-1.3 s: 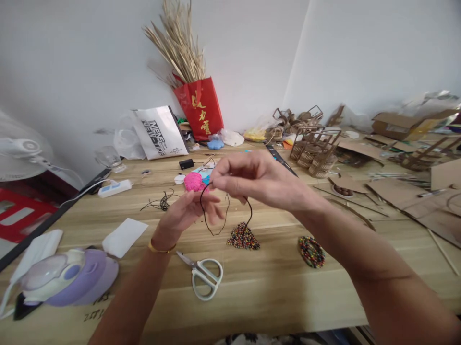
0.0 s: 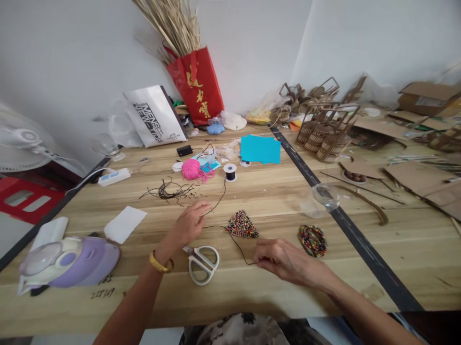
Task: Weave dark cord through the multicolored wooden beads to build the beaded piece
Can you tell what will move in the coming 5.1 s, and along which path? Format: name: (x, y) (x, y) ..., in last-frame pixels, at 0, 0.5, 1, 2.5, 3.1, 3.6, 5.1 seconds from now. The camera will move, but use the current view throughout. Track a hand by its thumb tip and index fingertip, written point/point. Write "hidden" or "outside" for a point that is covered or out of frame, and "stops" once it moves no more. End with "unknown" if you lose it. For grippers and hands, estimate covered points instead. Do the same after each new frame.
dark cord: (215, 226) (182, 232) (196, 230) (180, 228) (182, 238) (179, 227) (179, 229)
white-handled scissors: (200, 262) (200, 262) (194, 258) (252, 282) stops
left hand: (206, 217)/(216, 209) (233, 254)/(237, 249) (183, 212)/(185, 215) (228, 245)/(226, 253) (212, 270)/(220, 259) (247, 236)/(242, 238) (243, 239)/(237, 238)
right hand: (258, 261)/(258, 269) (234, 252)/(237, 255) (206, 270)/(205, 263) (236, 241)/(235, 247) (250, 237)/(249, 242) (248, 233)/(247, 232) (237, 243)/(241, 238)

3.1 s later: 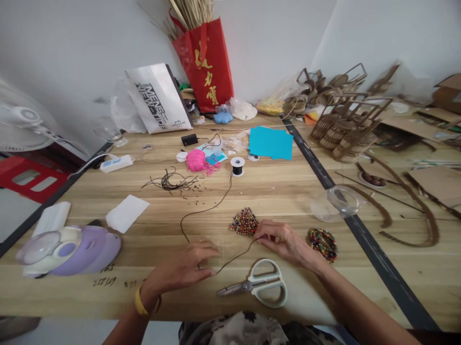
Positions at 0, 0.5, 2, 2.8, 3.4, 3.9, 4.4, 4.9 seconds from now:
dark cord: (184, 234) (182, 223) stops
left hand: (216, 272)/(224, 259) (255, 239)/(249, 240) (250, 242)/(242, 239) (246, 235)/(244, 230) (234, 220)/(234, 219) (229, 231)/(229, 231) (229, 229)/(228, 231) (232, 228)/(230, 228)
right hand: (258, 240)/(256, 244) (256, 235)/(254, 233) (243, 245)/(247, 239) (244, 238)/(246, 240) (249, 238)/(251, 242) (247, 250)/(245, 254) (245, 253)/(244, 255) (243, 252)/(245, 257)

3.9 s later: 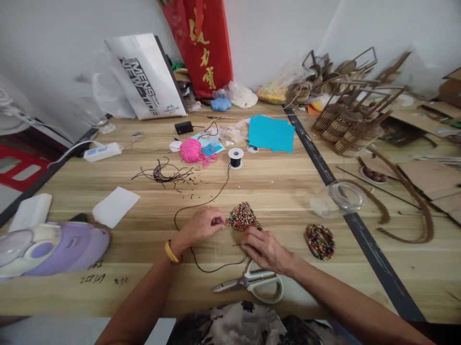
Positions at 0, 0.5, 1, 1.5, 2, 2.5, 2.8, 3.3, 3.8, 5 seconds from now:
left hand: (225, 227)/(225, 227) (225, 225)/(225, 227) (229, 224)/(226, 224) (238, 233)/(233, 228) (238, 233)/(233, 228) (239, 236)/(235, 231) (241, 234)/(236, 229) (242, 233)/(240, 230) (243, 235)/(240, 232) (253, 257)/(251, 254)
right hand: (244, 247)/(242, 250) (241, 250)/(240, 251) (240, 248)/(242, 253) (245, 239)/(244, 242) (246, 234)/(244, 235) (247, 234)/(245, 238) (246, 233)/(245, 235) (244, 235)/(250, 232) (242, 244)/(244, 230) (259, 224)/(257, 225)

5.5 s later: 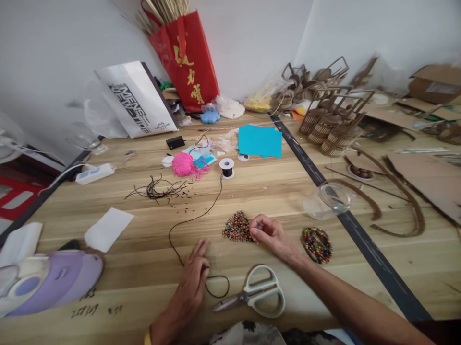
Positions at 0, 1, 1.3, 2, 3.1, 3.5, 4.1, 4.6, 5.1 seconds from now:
dark cord: (169, 233) (161, 222) (163, 222) (162, 221) (160, 223) stops
left hand: (206, 268)/(210, 271) (234, 247)/(233, 246) (240, 248)/(233, 243) (240, 251)/(238, 252) stops
right hand: (251, 230)/(253, 232) (242, 245)/(242, 246) (241, 246)/(237, 242) (241, 251)/(238, 252) (242, 246)/(240, 242) (242, 247)/(241, 243) stops

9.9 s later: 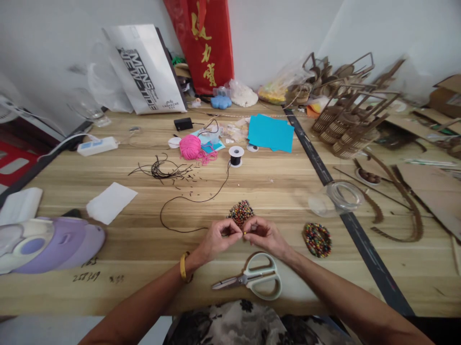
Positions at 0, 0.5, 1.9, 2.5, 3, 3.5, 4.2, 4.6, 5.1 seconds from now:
left hand: (243, 235)/(240, 238) (242, 234)/(240, 237) (236, 231)/(241, 232) (243, 238)/(241, 239) (219, 216)/(214, 219) (235, 227)/(231, 230) (240, 233)/(235, 237) stops
right hand: (245, 238)/(247, 234) (245, 237)/(246, 234) (249, 241)/(246, 241) (249, 240)/(246, 240) (258, 220)/(258, 219) (251, 229)/(248, 230) (247, 232)/(245, 233) stops

